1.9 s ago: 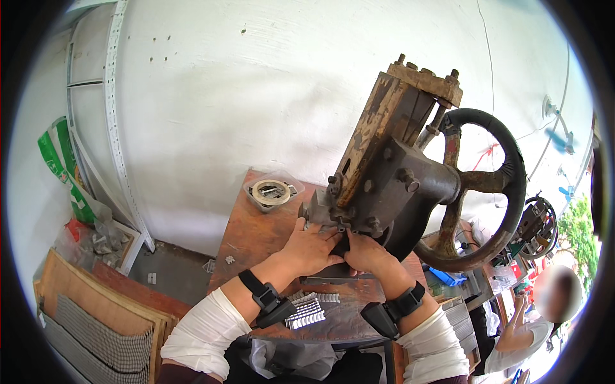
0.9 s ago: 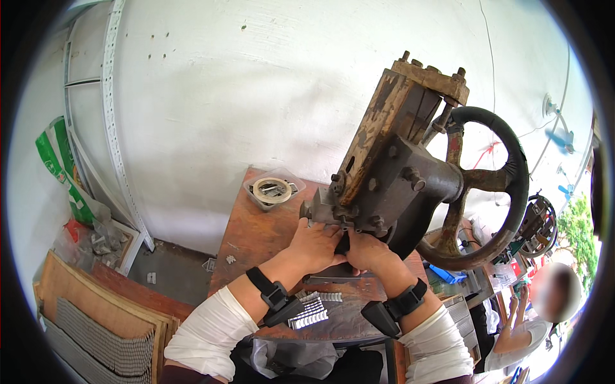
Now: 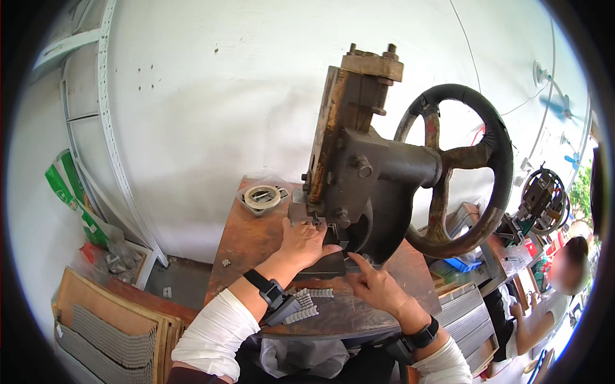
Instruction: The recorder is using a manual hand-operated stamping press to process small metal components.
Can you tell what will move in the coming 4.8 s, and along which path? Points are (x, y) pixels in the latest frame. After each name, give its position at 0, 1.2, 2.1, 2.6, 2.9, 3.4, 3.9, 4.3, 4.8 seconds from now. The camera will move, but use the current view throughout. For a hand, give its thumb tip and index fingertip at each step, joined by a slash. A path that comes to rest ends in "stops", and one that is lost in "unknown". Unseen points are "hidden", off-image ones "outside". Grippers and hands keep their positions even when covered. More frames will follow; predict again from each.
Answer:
left hand: (336, 249)/(322, 226) (335, 248)/(325, 220) (335, 251)/(324, 222) (333, 248)/(316, 221) (337, 250)/(318, 224) (297, 305)/(278, 291) (301, 316)/(291, 299) (295, 319)/(293, 297) (309, 322)/(300, 291)
right hand: (355, 283)/(353, 254) (359, 315)/(354, 292) (357, 325)/(349, 307) (358, 328)/(350, 311) (356, 330)/(348, 313) (323, 296)/(324, 286) (330, 299)/(332, 290) (317, 313)/(318, 293) (309, 319)/(305, 288)

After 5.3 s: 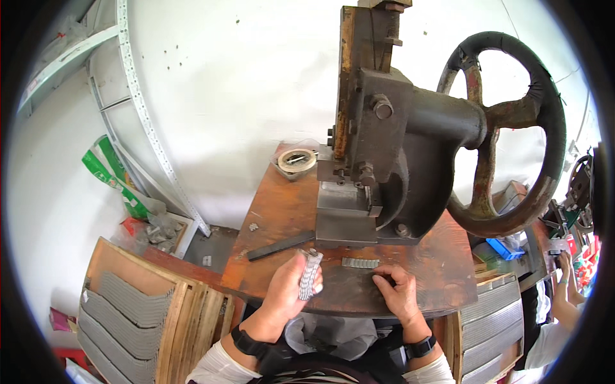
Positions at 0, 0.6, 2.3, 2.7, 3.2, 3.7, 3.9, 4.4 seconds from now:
bundle of notched metal strips: (309, 274) (314, 332) hidden hidden hidden hidden hidden hidden
bundle of grey metal strips: hidden hidden (93, 260) (339, 274) (352, 284) (347, 282) (344, 281) (346, 196)
flat dark metal bar: (282, 245) (282, 245) (282, 245) (282, 245) (282, 245) (282, 245) (282, 245) (289, 234)
left hand: (308, 259)/(320, 268) (319, 332)/(304, 330) (95, 263)/(92, 261) (329, 286)/(328, 272) (344, 291)/(352, 273) (339, 294)/(343, 269) (337, 292)/(338, 268) (339, 205)/(334, 184)
right hand: (375, 279)/(377, 270) (362, 277)/(363, 272) (369, 281)/(370, 277) (377, 266)/(379, 256) (359, 271)/(355, 266) (354, 295)/(352, 268) (354, 294)/(352, 269) (356, 209)/(366, 197)

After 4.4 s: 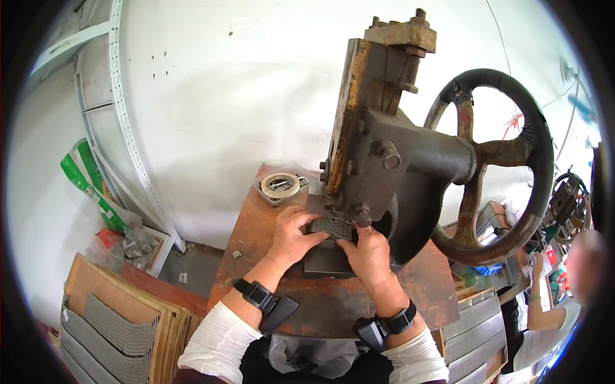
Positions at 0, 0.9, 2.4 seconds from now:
flat dark metal bar: (272, 265) (291, 246) (332, 232)
left hand: (325, 236)/(320, 215) (282, 257)/(272, 247) (327, 227)/(284, 202)
right hand: (342, 240)/(352, 228) (360, 232)/(356, 226) (467, 241)/(479, 229)

